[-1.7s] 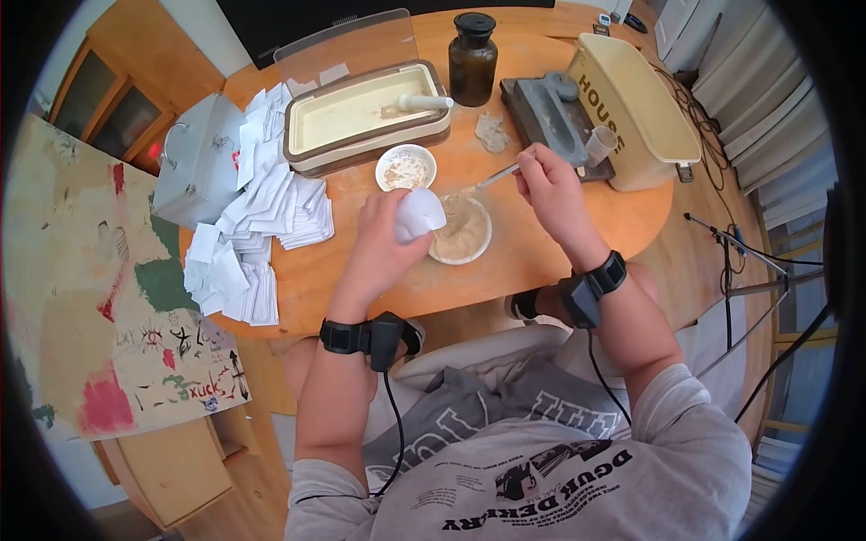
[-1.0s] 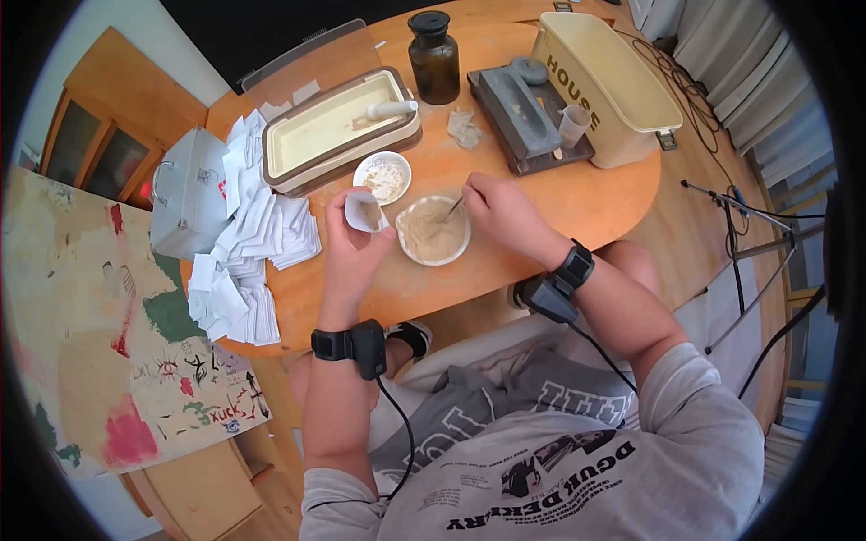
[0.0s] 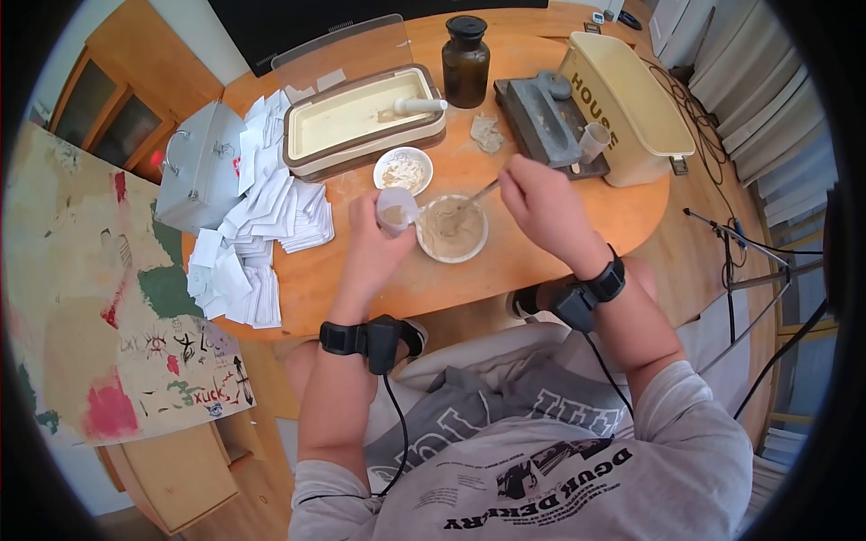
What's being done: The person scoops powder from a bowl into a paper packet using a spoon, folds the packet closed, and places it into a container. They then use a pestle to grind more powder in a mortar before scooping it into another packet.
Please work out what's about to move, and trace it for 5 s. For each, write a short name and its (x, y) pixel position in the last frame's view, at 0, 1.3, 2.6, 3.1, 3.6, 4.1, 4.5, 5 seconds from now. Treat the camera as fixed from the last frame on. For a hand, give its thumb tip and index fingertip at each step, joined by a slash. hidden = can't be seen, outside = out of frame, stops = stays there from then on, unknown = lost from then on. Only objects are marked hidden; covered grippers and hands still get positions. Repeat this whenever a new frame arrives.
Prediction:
metal spoon: (475, 197) (467, 186) (471, 215) (471, 215) (471, 215) (467, 213) (468, 216) (490, 189)
white paper packet: (396, 210) (406, 214) (373, 189) (388, 195) (396, 202) (405, 208) (409, 210) (414, 214)
white ceramic pestle: (421, 104) (421, 104) (443, 79) (549, 102) (549, 117) stops
left hand: (410, 225)/(385, 191) (414, 232)/(397, 194) (391, 215)/(355, 177) (405, 218)/(371, 177) (411, 224)/(377, 182) (420, 229)/(389, 187) (422, 231)/(395, 190) (419, 236)/(400, 194)
right hand: (503, 175)/(513, 180) (499, 179)/(509, 186) (464, 68)/(468, 70) (564, 109)/(569, 104) (550, 149)/(556, 138) (484, 192)/(482, 196) (484, 195)/(482, 204) (513, 164)/(503, 178)

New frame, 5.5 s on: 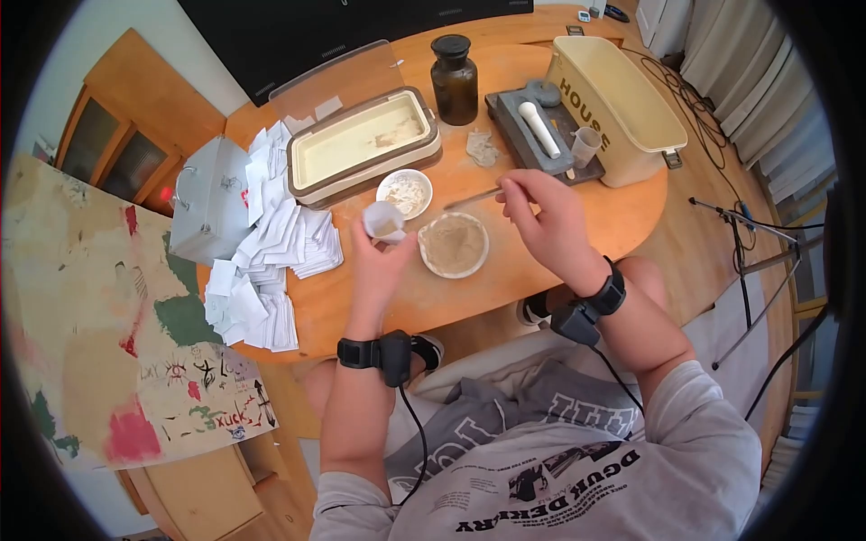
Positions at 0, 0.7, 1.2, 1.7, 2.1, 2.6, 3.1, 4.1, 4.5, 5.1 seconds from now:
metal spoon: (472, 199) (502, 214) (502, 214) (502, 214) (508, 217) (497, 231) (484, 232) (488, 235) (484, 236) (494, 230)
white paper packet: (383, 222) (431, 229) (444, 252) (372, 146) (394, 121) stops
white paper packet: hidden hidden hidden hidden hidden hidden hidden (282, 214) (292, 213) (333, 207)
left hand: (414, 234)/(383, 213) (429, 231)/(429, 218) (427, 236)/(438, 229) (350, 140)/(354, 134) (378, 114)/(371, 114) (352, 131)/(349, 127) (275, 222)/(257, 219) (294, 232)/(259, 219) (306, 226)/(275, 216) (343, 231)/(312, 194)
right hand: (498, 194)/(499, 188) (463, 221)/(458, 198) (461, 241)/(452, 231) (503, 204)/(505, 186) (493, 227)/(494, 222) (479, 234)/(478, 234) (482, 230)/(479, 229) (484, 233)/(483, 232) (482, 235)/(480, 233) (490, 229)/(487, 226)

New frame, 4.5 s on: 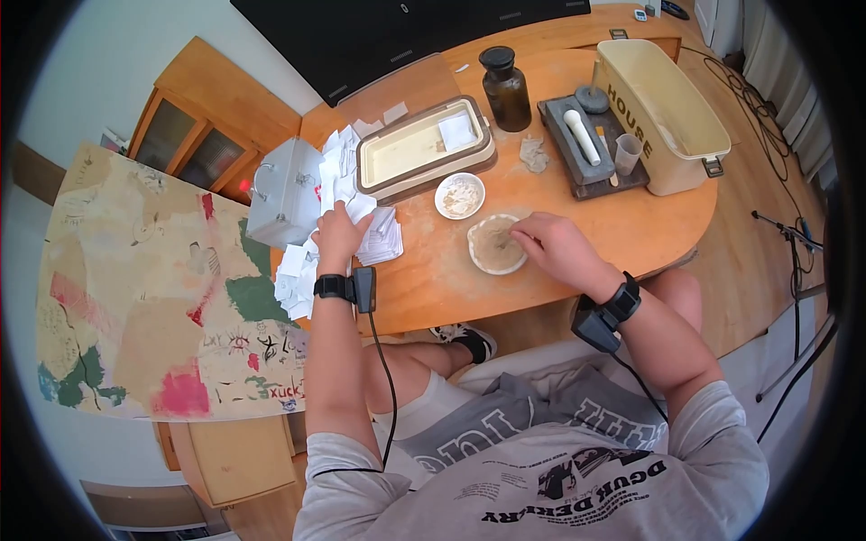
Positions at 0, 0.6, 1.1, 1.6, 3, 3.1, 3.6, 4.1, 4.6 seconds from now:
metal spoon: (506, 237) (514, 231) (501, 224) (504, 235) (455, 233) (459, 232) (491, 220) (503, 230) (495, 211)
white paper packet: (359, 208) (390, 205) (445, 229) (461, 235) (474, 235) (476, 236) (452, 228) (460, 234) (468, 240)
left hand: (370, 220)/(343, 210) (398, 226)/(372, 194) (452, 252)/(433, 217) (462, 258)/(447, 221) (477, 256)/(455, 217) (479, 257)/(458, 218) (457, 247)/(438, 212) (463, 255)/(445, 220) (465, 258)/(454, 229)
right hand: (517, 237)/(517, 234) (524, 231)/(523, 228) (527, 225)/(526, 220) (529, 214)/(529, 224) (499, 222)/(496, 219) (500, 222)/(496, 220) (532, 199)/(532, 200) (530, 208)/(525, 219) (532, 186)/(525, 197)

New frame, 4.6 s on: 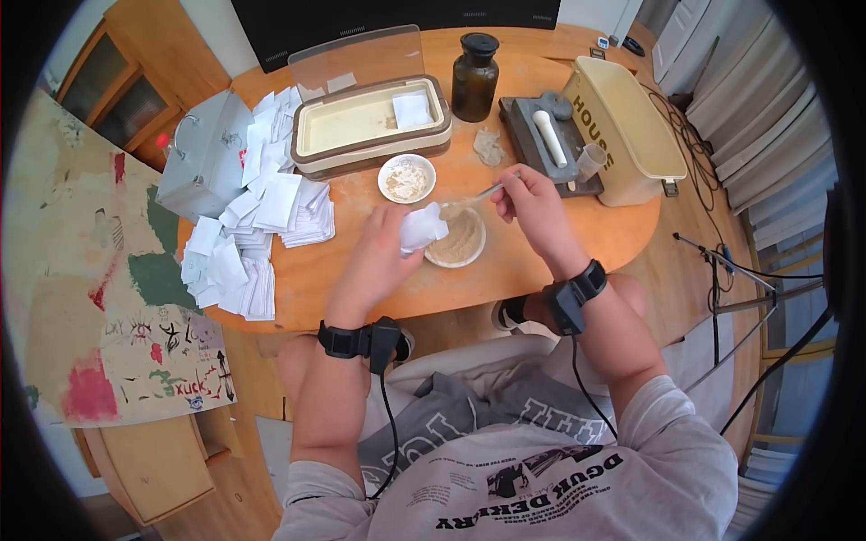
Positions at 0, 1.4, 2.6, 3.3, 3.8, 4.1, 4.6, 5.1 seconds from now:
metal spoon: (479, 196) (479, 196) (474, 218) (479, 199) (475, 223) (473, 221) (484, 191) (485, 200)
white paper packet: (422, 227) (418, 223) (415, 216) (417, 218) (410, 208) (416, 216) (420, 225) (409, 219)
left hand: (417, 247)/(407, 213) (414, 244)/(401, 207) (412, 240)/(397, 202) (423, 238)/(400, 201) (420, 231)/(395, 194) (414, 239)/(397, 200) (415, 246)/(403, 208) (421, 236)/(403, 194)
right hand: (502, 177)/(492, 187) (508, 174)/(496, 185) (495, 197)/(485, 207) (510, 196)/(503, 193) (487, 206)/(483, 216) (494, 200)/(484, 211) (509, 173)/(497, 183) (512, 195)/(508, 192)

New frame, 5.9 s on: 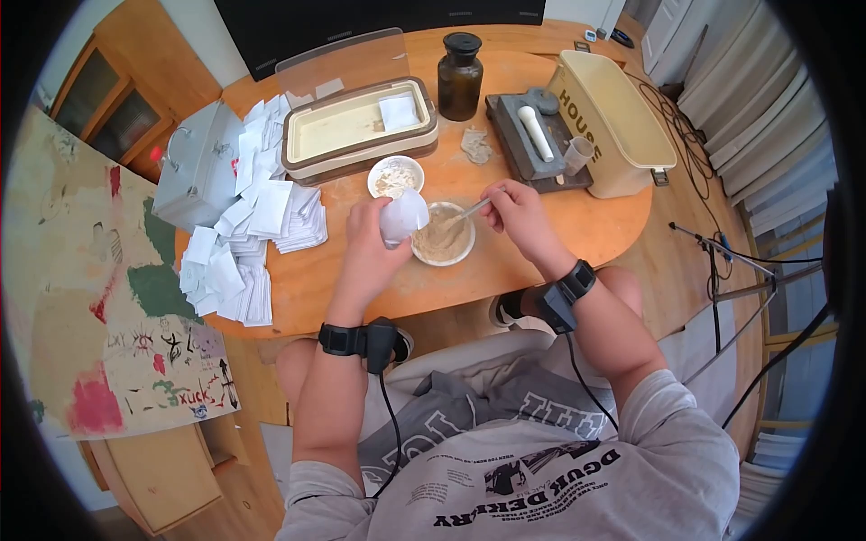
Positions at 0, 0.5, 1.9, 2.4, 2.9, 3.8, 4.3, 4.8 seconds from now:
metal spoon: (468, 212) (447, 204) hidden hidden (478, 217) (464, 219) (453, 224) (458, 207)
white paper packet: (403, 216) (422, 223) (442, 229) (440, 244) (354, 149) (375, 118) stops
white paper packet: hidden hidden hidden hidden hidden hidden (272, 191) (344, 193)
left hand: (403, 238)/(387, 200) (418, 243)/(404, 206) (446, 241)/(441, 215) (429, 228)/(439, 226) (334, 138)/(338, 134) (258, 127)/(255, 124) (282, 212)/(254, 191) (359, 209)/(335, 182)
right hand: (490, 190)/(481, 200) (476, 187)/(471, 192) (452, 233)/(447, 209) (466, 239)/(450, 230) (500, 205)/(499, 190) (473, 224)/(468, 218) (466, 223)/(461, 218) (485, 201)/(479, 196)

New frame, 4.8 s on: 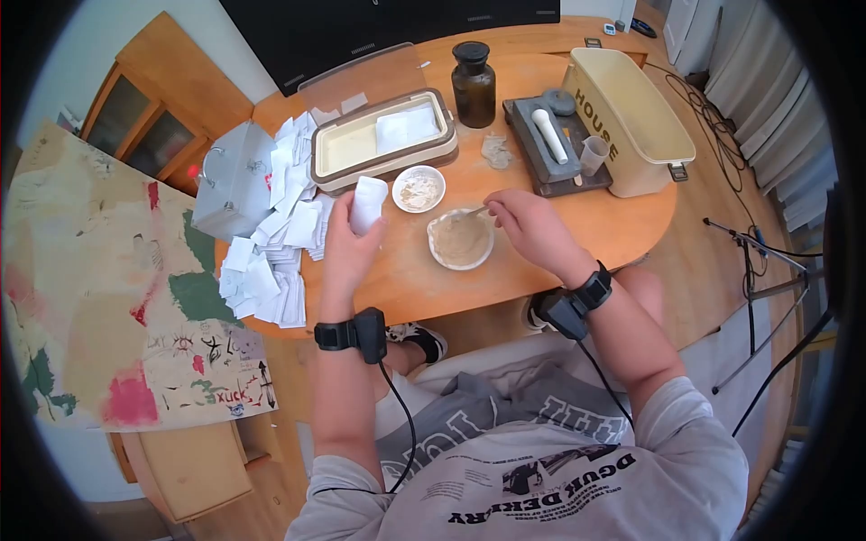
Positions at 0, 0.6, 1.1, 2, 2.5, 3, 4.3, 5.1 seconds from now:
metal spoon: (470, 214) (452, 235) (446, 249) (474, 235) (478, 221) (478, 219) (473, 226) (470, 208)
white paper packet: (367, 204) (388, 215) (392, 219) (398, 223) (410, 227) (422, 234) stops
left hand: (381, 218)/(358, 194) (399, 232)/(376, 203) (402, 235)/(377, 204) (406, 240)/(383, 209) (418, 247)/(396, 211) (426, 254)/(411, 217) (423, 241)/(403, 208) (426, 242)/(405, 211)
right hand: (497, 207)/(492, 202) (470, 240)/(460, 232) (467, 247)/(465, 242) (491, 227)/(490, 226) (493, 202)/(492, 209) (499, 198)/(492, 208) (488, 208)/(481, 219) (497, 195)/(492, 196)

